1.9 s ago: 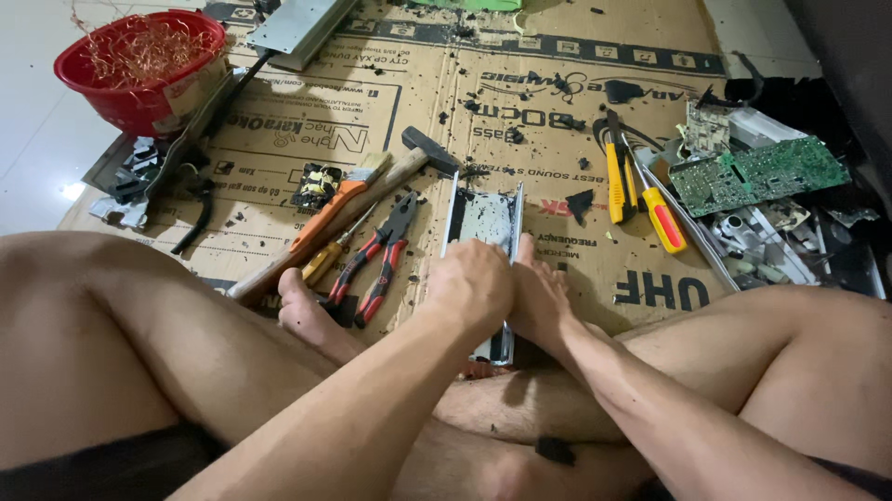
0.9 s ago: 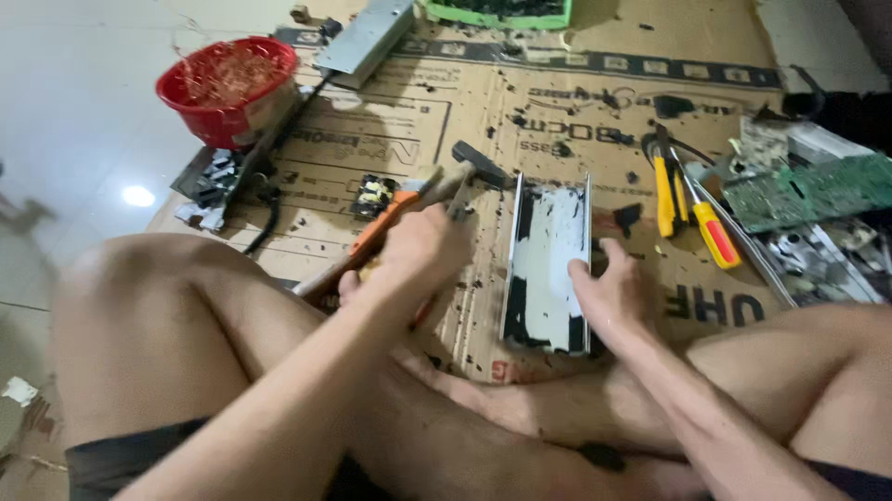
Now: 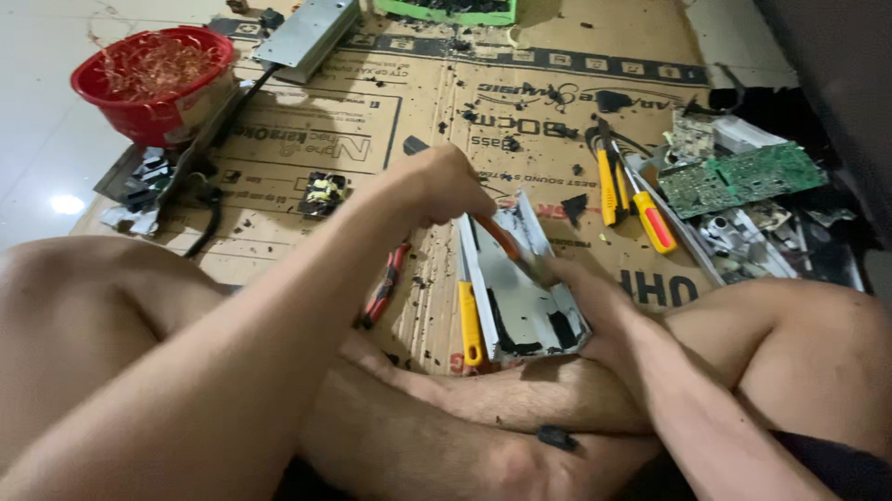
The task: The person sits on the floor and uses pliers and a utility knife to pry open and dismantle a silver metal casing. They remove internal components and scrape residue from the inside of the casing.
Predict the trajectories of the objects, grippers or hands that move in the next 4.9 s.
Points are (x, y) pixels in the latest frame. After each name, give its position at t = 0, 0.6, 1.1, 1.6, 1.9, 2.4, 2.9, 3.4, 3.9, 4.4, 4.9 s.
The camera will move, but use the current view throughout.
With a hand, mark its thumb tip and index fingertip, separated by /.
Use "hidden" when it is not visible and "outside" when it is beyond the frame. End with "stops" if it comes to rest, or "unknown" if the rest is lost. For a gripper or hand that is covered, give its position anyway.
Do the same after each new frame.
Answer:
silver metal casing: (521, 281) (510, 287) (521, 272) (519, 252) (521, 255) (512, 276) (498, 253) (497, 252) (495, 248) (500, 247) (489, 278)
orange-handled paintbrush: (505, 242) (455, 173) (354, 128) (339, 138) stops
small chisel with amber handle: (345, 251) (345, 251) (345, 251) (345, 251) (368, 233) hidden hidden hidden hidden hidden hidden
left hand: (486, 209)/(478, 211) (438, 164)/(436, 174) (382, 157)/(374, 168) (419, 279)/(415, 283) (363, 252)/(353, 253) (447, 241)/(444, 253) (534, 272)/(526, 292) (532, 280)/(526, 295) (534, 279)/(527, 285) (538, 266)/(528, 286) (507, 247)/(505, 259)
right hand: (532, 272)/(547, 266) (538, 291)/(557, 286) (532, 277)/(541, 242) (552, 261)/(557, 253) (555, 262)/(557, 257) (535, 286)/(545, 275) (522, 282)/(532, 268) (541, 261)/(550, 260) (528, 265)/(529, 264) (522, 289)/(522, 275) (518, 298)/(517, 287)

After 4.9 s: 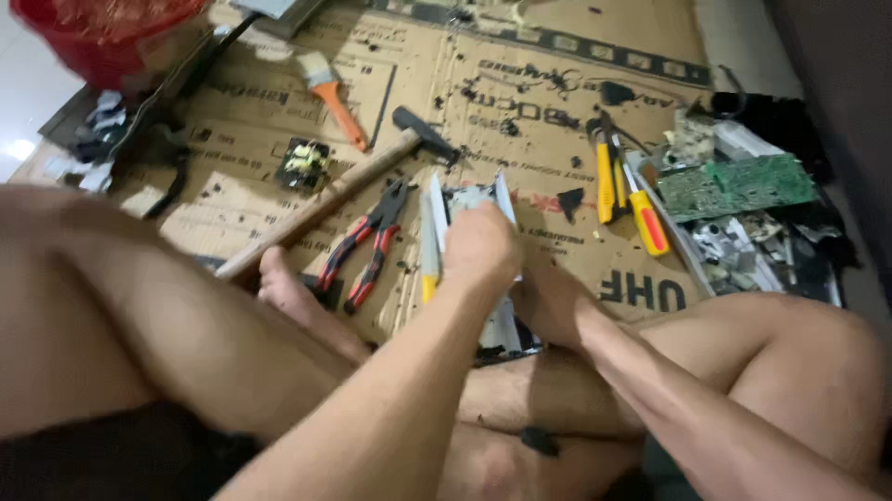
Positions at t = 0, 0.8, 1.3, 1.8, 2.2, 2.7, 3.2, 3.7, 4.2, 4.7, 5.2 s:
silver metal casing: (481, 264) (482, 258) (490, 246) (491, 253) (490, 260) (491, 254) (533, 256) (556, 243) (580, 243) stops
long knife with yellow handle: (428, 264) (428, 264) (428, 264) (428, 264) (428, 264) (428, 264) (428, 264) (428, 264) (428, 264) (450, 180) (452, 184)
yellow utility knife: (604, 178) (604, 178) (604, 178) (604, 178) (604, 178) (604, 178) (604, 178) (604, 178) (604, 178) (604, 178) (625, 125)
left hand: (503, 233)/(499, 245) (509, 255)/(502, 263) (527, 243)/(509, 254) (528, 196)/(511, 211) (512, 217)/(508, 221) (517, 217)/(514, 219) (510, 189)/(491, 208) (385, 240)/(395, 238) (439, 250)/(414, 234) (445, 218)/(424, 197) (464, 201)/(451, 188)
right hand: (509, 288)/(508, 276) (501, 265)/(510, 259) (488, 290)/(504, 265) (511, 293)/(525, 273) (507, 269)/(522, 247) (519, 269)/(521, 256) (540, 247)/(537, 221) (547, 228)/(555, 186) (491, 284)/(557, 204) (585, 205)/(603, 192) (614, 174)/(605, 164)

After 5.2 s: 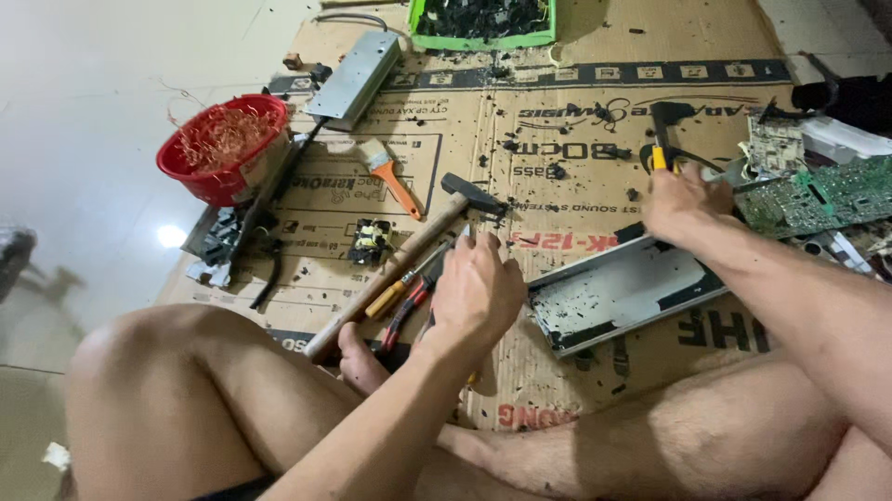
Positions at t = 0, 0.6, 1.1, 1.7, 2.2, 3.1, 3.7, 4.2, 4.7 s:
silver metal casing: (627, 289) (627, 289) (630, 296) (627, 295) (624, 323) (629, 322) (631, 322) (620, 335) (621, 335)
long knife with yellow handle: (468, 285) (451, 360) stops
yellow utility knife: (659, 164) (543, 282) (460, 352) (484, 358) (492, 375) (479, 396) (482, 390) (491, 392) (490, 386)
left hand: (505, 269)/(493, 256) (523, 211)/(546, 248) (501, 344)/(482, 336) (513, 347)/(493, 343) (521, 364)/(499, 358) (512, 377)/(485, 371) (512, 373)/(486, 365) (519, 377)/(492, 367) (512, 366)/(490, 363)
right hand: (669, 204)/(659, 193) (547, 300)/(551, 278) (584, 374)/(604, 252) (570, 352)/(611, 250) (564, 378)/(594, 279) (579, 381)/(608, 277) (576, 373)/(608, 278) (564, 393)/(586, 289) (565, 390)/(584, 288)

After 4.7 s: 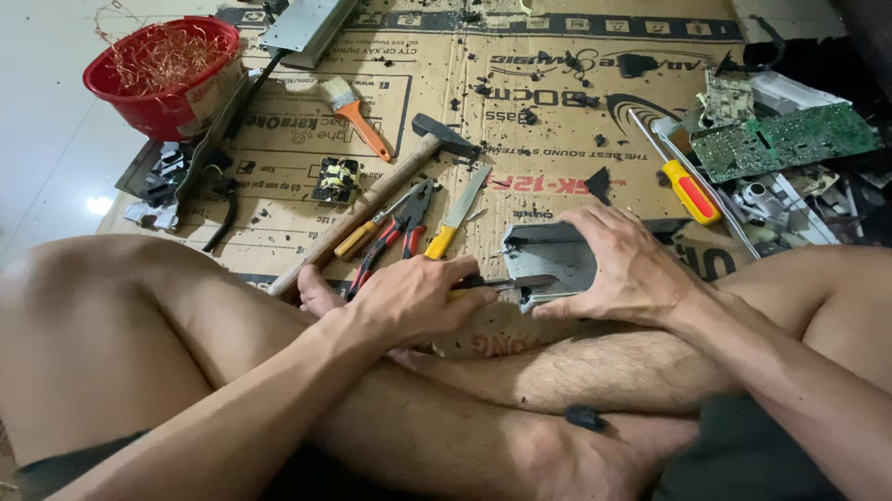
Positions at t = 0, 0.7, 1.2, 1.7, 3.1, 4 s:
yellow utility knife: (471, 285) (461, 294) (473, 262) (462, 290) (462, 293) (460, 283)
left hand: (486, 287)/(463, 289) (480, 293)/(455, 298) (468, 242)/(453, 266) (451, 264)/(419, 307) (471, 296)/(434, 287) (470, 285)/(422, 296)
right hand: (535, 313)/(554, 218) (538, 321)/(555, 224) (541, 316)/(554, 219) (539, 317)/(554, 221) (544, 321)/(557, 225) (542, 326)/(544, 236)

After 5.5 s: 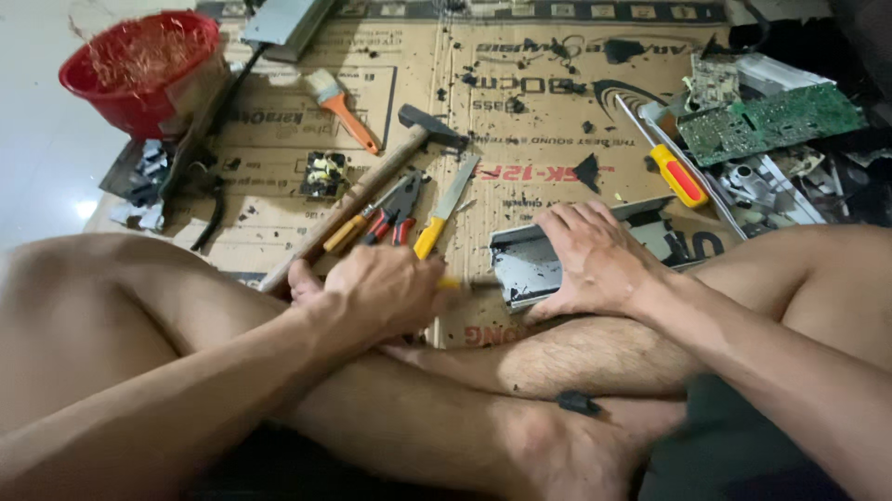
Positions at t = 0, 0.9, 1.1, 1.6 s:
yellow utility knife: (449, 284) (461, 263) (456, 273) (457, 271)
left hand: (457, 277)/(415, 284) (454, 276)/(456, 263) (455, 281)/(447, 275) (458, 273)/(438, 279)
right hand: (529, 315)/(536, 221) (524, 300)/(533, 213) (537, 294)/(546, 222) (532, 294)/(542, 223)

